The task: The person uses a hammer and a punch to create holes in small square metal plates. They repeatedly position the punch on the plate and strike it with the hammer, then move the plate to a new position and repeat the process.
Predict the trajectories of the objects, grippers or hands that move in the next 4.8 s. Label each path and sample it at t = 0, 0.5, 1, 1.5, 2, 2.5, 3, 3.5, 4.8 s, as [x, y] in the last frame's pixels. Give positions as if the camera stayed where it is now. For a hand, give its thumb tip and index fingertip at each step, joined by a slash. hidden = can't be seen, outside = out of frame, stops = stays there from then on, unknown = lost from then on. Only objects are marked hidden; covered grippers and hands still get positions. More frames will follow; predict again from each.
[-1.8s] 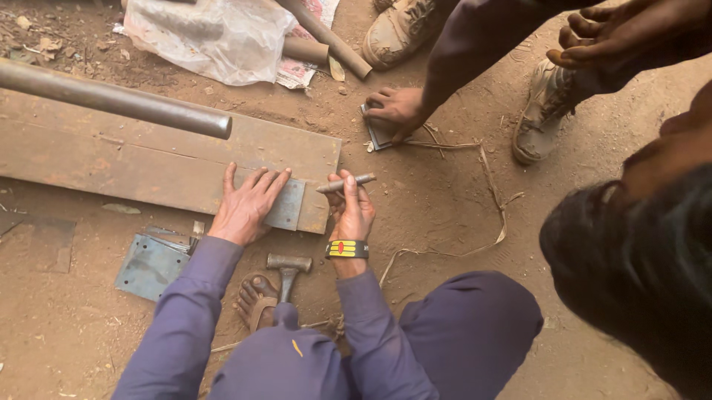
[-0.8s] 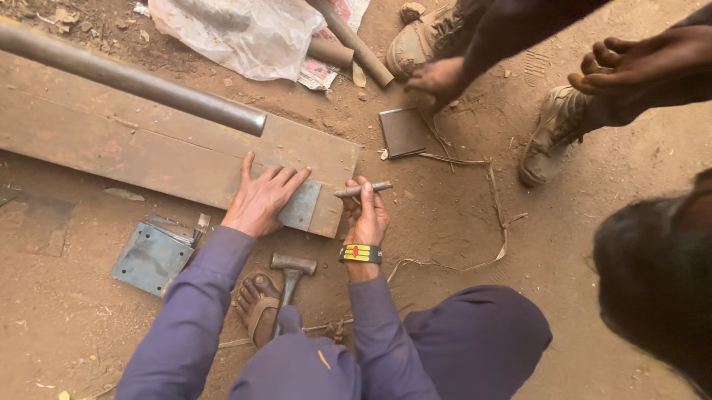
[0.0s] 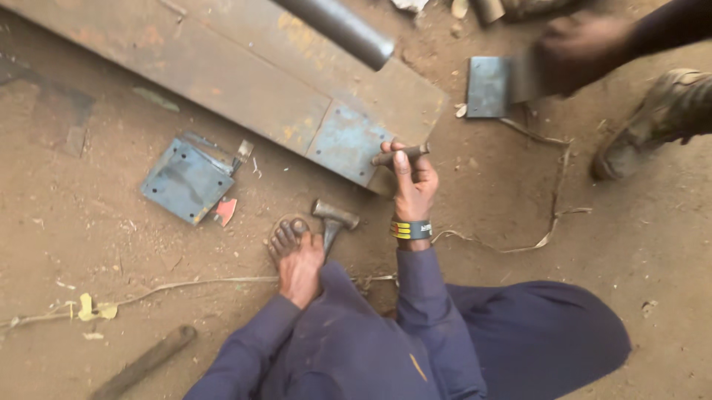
short metal hammer: [330, 231] [322, 241] [335, 244] [334, 242] [335, 242] [337, 240] [322, 235] [307, 224] [341, 220]
steel punch: [400, 154] [403, 174] [401, 173] [398, 173] [397, 173] [397, 173] [386, 179] [389, 170] hidden
left hand: [310, 259]/[316, 244] [322, 268]/[312, 242] [345, 266]/[326, 249] [345, 263]/[325, 246] [345, 264]/[324, 246] [345, 263]/[323, 243] [326, 255]/[314, 234] [315, 246]/[305, 230] [324, 235]/[316, 215]
right hand: [398, 152]/[395, 142] [402, 175]/[403, 164] [400, 175]/[403, 164] [396, 177]/[400, 167] [395, 176]/[400, 165] [394, 175]/[400, 163] [379, 179]/[383, 168] [381, 171]/[383, 163] [354, 179]/[359, 158]

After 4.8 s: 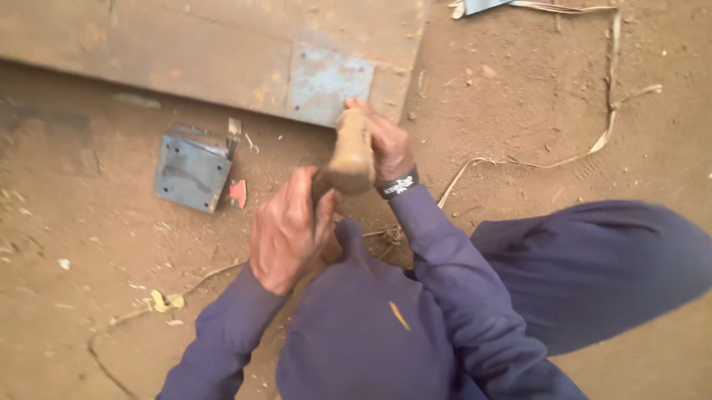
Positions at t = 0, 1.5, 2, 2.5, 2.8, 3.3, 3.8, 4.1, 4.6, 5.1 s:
short metal hammer: [334, 176] [322, 228] [320, 231] [325, 222] [323, 221] [319, 215] [301, 197] [241, 105] [290, 118] [283, 121]
steel punch: hidden [226, 126] [224, 127] [297, 157] [311, 159] [344, 128] [443, 83] [466, 88] [461, 90] [452, 88]
left hand: [324, 195]/[309, 177] [332, 224]/[324, 219] [332, 227]/[320, 215] [333, 224]/[330, 224] [331, 224]/[328, 227] [330, 216]/[324, 225] [304, 200]/[307, 195] [252, 120]/[265, 135] [291, 127]/[301, 144] [275, 118]/[298, 142]
right hand: [349, 128]/[346, 103] [247, 152]/[244, 141] [236, 137]/[231, 112] [325, 140]/[308, 146] [327, 147]/[312, 140] [356, 117]/[343, 112] [462, 75]/[446, 76] [494, 83]/[480, 74] [486, 85]/[472, 78] [477, 84]/[465, 75]

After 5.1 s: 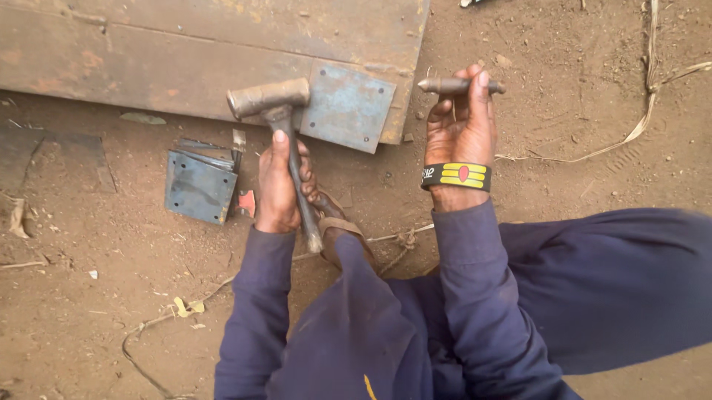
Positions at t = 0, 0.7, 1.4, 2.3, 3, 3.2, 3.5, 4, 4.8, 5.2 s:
short metal hammer: [284, 131] [313, 219] [310, 218] [313, 220] [345, 157] [328, 122] [290, 161] [246, 206] [320, 198] [323, 211]
steel punch: [461, 86] [417, 87] [422, 86] [421, 87] [390, 99] [380, 103] [368, 102] hidden hidden hidden
left hand: [275, 129]/[302, 150] [316, 227]/[328, 236] [312, 226]/[324, 236] [316, 228]/[327, 239] [337, 180]/[318, 175] [324, 158]/[300, 155] [339, 163]/[311, 137] [259, 224]/[267, 228] [334, 190]/[321, 179] [226, 118]/[196, 107]
right hand: [489, 79]/[475, 69] [424, 88]/[428, 68] [432, 86]/[436, 69] [428, 88]/[434, 70] [370, 100]/[378, 70] [367, 90]/[376, 59] [363, 102]/[371, 74] [451, 77]/[467, 62] [271, 152]/[265, 133] [130, 128]/[122, 111]

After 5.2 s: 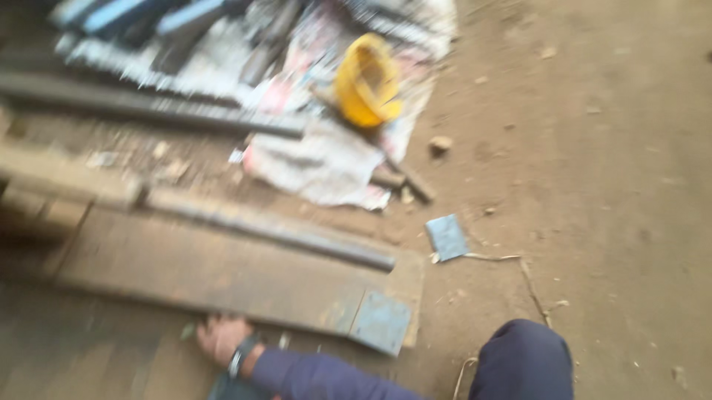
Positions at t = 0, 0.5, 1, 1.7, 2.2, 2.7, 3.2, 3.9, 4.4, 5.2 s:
short metal hammer: outside outside outside outside outside outside outside outside outside [336, 394]
steel punch: hidden hidden [283, 344] [393, 299] [396, 289] [400, 288] [401, 288] [400, 289] [399, 288] [388, 293]
left hand: [281, 324]/[255, 314] [271, 281]/[252, 280] [335, 382]/[333, 378] [352, 391]/[350, 394] [350, 399]/outside outside outside outside outside outside
right hand: [198, 330]/[194, 315] [219, 304]/[213, 293] [301, 324]/[283, 328] [410, 280]/[394, 272] [407, 279]/[397, 269] [414, 284]/[405, 275] [411, 285]/[405, 275] [411, 282]/[404, 271] [406, 286]/[405, 273] [373, 284]/[374, 275]

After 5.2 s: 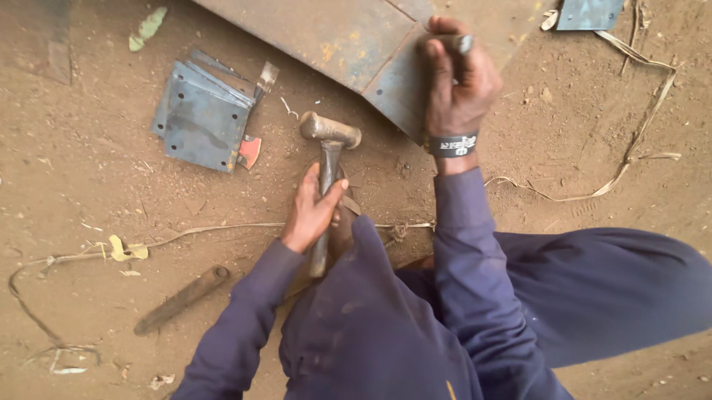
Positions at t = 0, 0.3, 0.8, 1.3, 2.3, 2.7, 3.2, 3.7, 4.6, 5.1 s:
short metal hammer: [329, 161] [355, 145] [375, 77] [357, 96] [315, 196] [308, 195] [307, 193] [302, 192] [345, 372] [281, 184]
steel punch: [449, 44] [425, 53] [403, 43] [412, 51] [425, 98] [426, 96] [424, 97] [418, 102] [361, 107] [489, 76]
left hand: [345, 181]/[338, 175] [355, 172]/[339, 150] [339, 120]/[321, 100] [356, 123]/[343, 88] [317, 208]/[321, 207] [313, 205]/[319, 210] [314, 204]/[318, 209] [308, 203]/[314, 205] [322, 305]/[258, 243] [284, 193]/[288, 210]
right hand: [430, 19]/outside [406, 30]/outside [398, 35]/outside [411, 39]/outside [424, 98]/[422, 83] [426, 97]/[424, 84] [423, 97]/[423, 84] [412, 102]/[415, 89] [362, 107]/[371, 83] [484, 75]/[491, 55]

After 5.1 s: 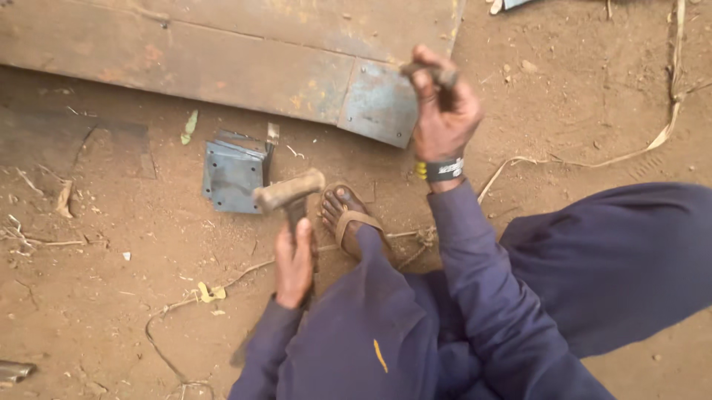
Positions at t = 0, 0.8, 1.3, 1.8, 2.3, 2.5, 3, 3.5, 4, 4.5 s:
short metal hammer: [295, 212] [308, 197] [315, 188] stops
steel punch: [428, 73] [579, 55] [499, 72] [569, 95] [538, 73] [532, 58] [529, 54] [509, 58] [466, 83] [467, 94]
square blue metal plate: [380, 103] [377, 106] [381, 105] outside outside stops
pair of square blue metal plates: [236, 182] [236, 182] [236, 182] [236, 182] [236, 182] [236, 182] [239, 168] [354, 116] [345, 95] [345, 95]
left hand: [302, 220]/[311, 234] [356, 158]/[374, 110] [375, 116]/[414, 54] [497, 14]/outside [335, 196]/[303, 161] [285, 205]/[239, 190] [275, 182]/[194, 162] [349, 153]/[341, 76] [365, 151]/[345, 91] [385, 171]/[321, 124]
right hand: [422, 75]/[425, 56] [607, 54]/[612, 27] [544, 64]/[536, 43] [620, 92]/[612, 72] [577, 68]/[558, 53] [563, 50]/[552, 34] [550, 42]/[540, 32] [533, 46]/[525, 31] [477, 46]/[479, 40] [444, 129]/[536, 113]

